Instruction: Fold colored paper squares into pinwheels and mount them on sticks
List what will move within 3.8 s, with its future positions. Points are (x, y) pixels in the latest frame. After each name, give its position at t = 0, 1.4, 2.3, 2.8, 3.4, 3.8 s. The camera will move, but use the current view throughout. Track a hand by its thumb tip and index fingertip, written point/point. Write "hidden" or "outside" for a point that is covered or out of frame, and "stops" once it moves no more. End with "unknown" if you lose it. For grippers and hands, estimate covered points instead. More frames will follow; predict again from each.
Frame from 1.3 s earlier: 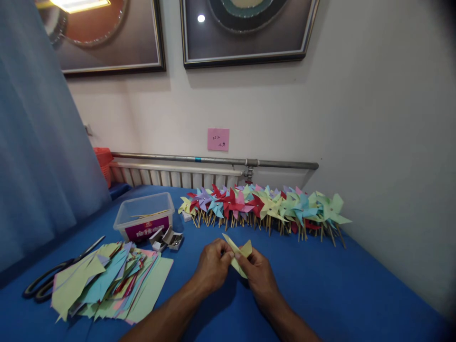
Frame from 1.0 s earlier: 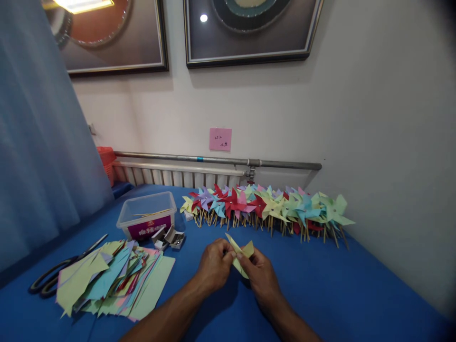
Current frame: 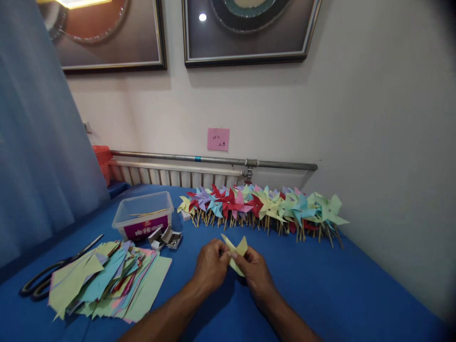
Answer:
left hand: (227, 252)/(227, 257) (237, 255)/(228, 256) (235, 255)/(228, 256) (234, 254)/(227, 255) (235, 252)/(226, 256) (223, 235)/(219, 245)

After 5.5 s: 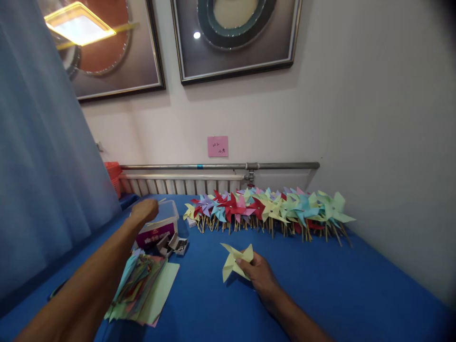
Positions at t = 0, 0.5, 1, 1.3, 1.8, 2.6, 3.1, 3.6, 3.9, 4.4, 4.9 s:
yellow paper pinwheel: (237, 260) (246, 254) (243, 251) stops
thin wooden stick: hidden (217, 243) (222, 245) (224, 247) (226, 248) (228, 257) (228, 258) hidden hidden hidden (229, 257)
left hand: (164, 201)/(162, 205) (217, 243)/(218, 250) (220, 246)/(224, 250) (221, 251)/(225, 252) (223, 251)/(223, 253) (224, 259)/(232, 260) stops
right hand: (236, 255)/(237, 255) (243, 252)/(246, 249) (240, 248)/(245, 247) (239, 247)/(243, 245) (240, 249)/(244, 247) (238, 249)/(241, 247) (238, 250)/(241, 248) (238, 251)/(241, 249) (238, 250)/(241, 249) (238, 249)/(241, 249) (241, 247)/(243, 243)

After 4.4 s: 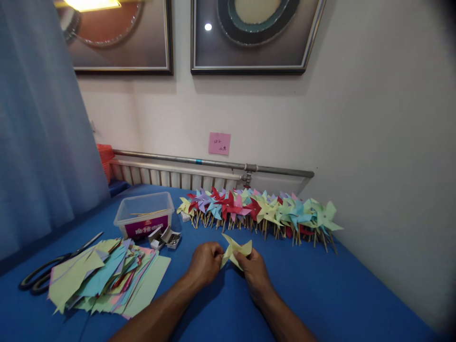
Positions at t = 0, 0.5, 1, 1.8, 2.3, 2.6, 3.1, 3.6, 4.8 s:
yellow paper pinwheel: (235, 251) (236, 249) (249, 243) (237, 227) (235, 226) (236, 227) (234, 225) (238, 229) (241, 231)
thin wooden stick: hidden (222, 254) (228, 256) (224, 245) (224, 244) (224, 245) (222, 244) (225, 248) (229, 252)
right hand: (233, 247)/(235, 247) (236, 246)/(237, 242) (246, 240)/(247, 236) (248, 236)/(247, 235) (235, 245)/(231, 242) (250, 237)/(252, 227) (243, 240)/(241, 237) (244, 239)/(243, 240) (245, 241)/(242, 243)

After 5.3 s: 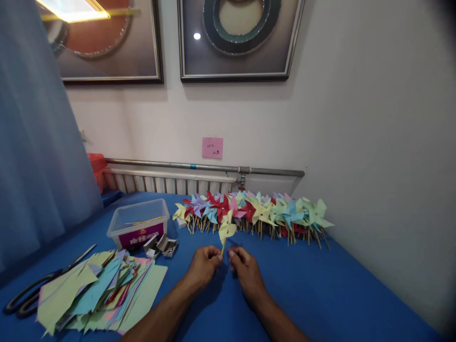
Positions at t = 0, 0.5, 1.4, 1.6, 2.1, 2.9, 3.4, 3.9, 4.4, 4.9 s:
yellow paper pinwheel: (227, 228) (235, 226) (246, 214) (244, 213) (242, 209) stops
thin wooden stick: (223, 250) (230, 248) (246, 232) (245, 230) (243, 227) (244, 231) (244, 231) hidden hidden hidden
yellow slit paper square: hidden hidden hidden hidden hidden hidden hidden (68, 287) (74, 277) (121, 250)
left hand: (222, 257)/(221, 260) (230, 261)/(225, 266) (224, 265)/(225, 269) (224, 266)/(225, 270) (225, 267)/(226, 271) (223, 265)/(224, 273) (216, 281)/(217, 281) (91, 327)/(93, 318) (59, 305)/(65, 302) (113, 260)/(110, 261)
right hand: (231, 248)/(228, 252) (227, 251)/(228, 257) (247, 235)/(243, 239) (245, 233)/(242, 235) (244, 229)/(241, 231) (230, 256)/(231, 274) (229, 262)/(234, 281) (222, 269)/(222, 274) (224, 267)/(224, 274) (223, 266)/(222, 270)

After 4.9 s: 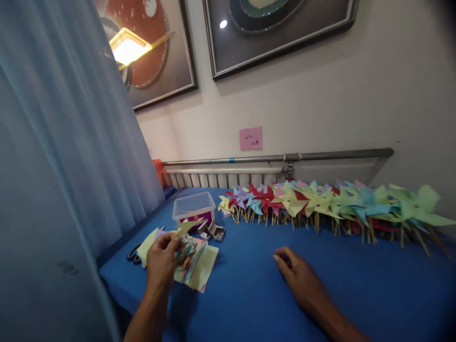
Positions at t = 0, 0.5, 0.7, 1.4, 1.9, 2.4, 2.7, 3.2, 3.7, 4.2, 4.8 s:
yellow slit paper square: (185, 229) (273, 226) (274, 227) (292, 232) (297, 236) (292, 241) (282, 244) (288, 241) (286, 246) (286, 247) (280, 248)
purple slit paper square: (164, 235) (272, 267) (275, 264) (290, 265) (292, 269) (231, 242) (187, 247) stops
left hand: (180, 235)/(178, 236) (263, 227)/(255, 230) (266, 228)/(259, 231) (270, 243)/(266, 243) (279, 259)/(278, 258) (220, 235)/(220, 238) (179, 232)/(174, 229) (276, 246)/(275, 238) (275, 247)/(276, 245) (276, 248)/(275, 245) (267, 235)/(265, 242)
right hand: (272, 254)/(272, 258) (290, 233)/(275, 237) (287, 234)/(279, 237) (297, 231)/(295, 234) (297, 232)/(296, 235) (294, 236)/(291, 233) (284, 239)/(281, 235) (292, 236)/(289, 233) (286, 238)/(284, 235) stops

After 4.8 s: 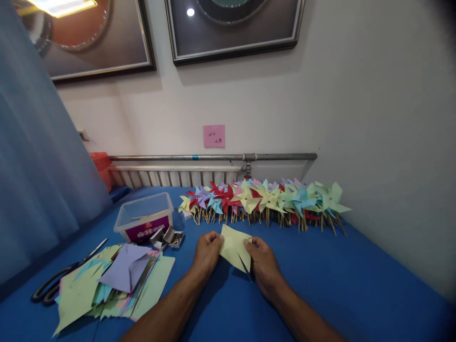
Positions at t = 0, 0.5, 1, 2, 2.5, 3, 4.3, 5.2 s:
yellow slit paper square: (236, 249) (232, 249) (241, 249) (239, 253) (240, 253) (243, 254) (242, 249) (239, 260)
left hand: (224, 236)/(222, 244) (227, 237)/(224, 245) (235, 239)/(232, 243) (228, 240)/(226, 244) (226, 242)/(228, 247) (228, 245)/(234, 249) (238, 246)/(232, 249) (236, 251)/(230, 254)
right hand: (243, 237)/(242, 236) (238, 250)/(230, 238) (238, 241)/(236, 239) (238, 239)/(235, 241) (236, 243)/(234, 242) (241, 238)/(237, 243) (238, 243)/(241, 238) (239, 243)/(243, 248)

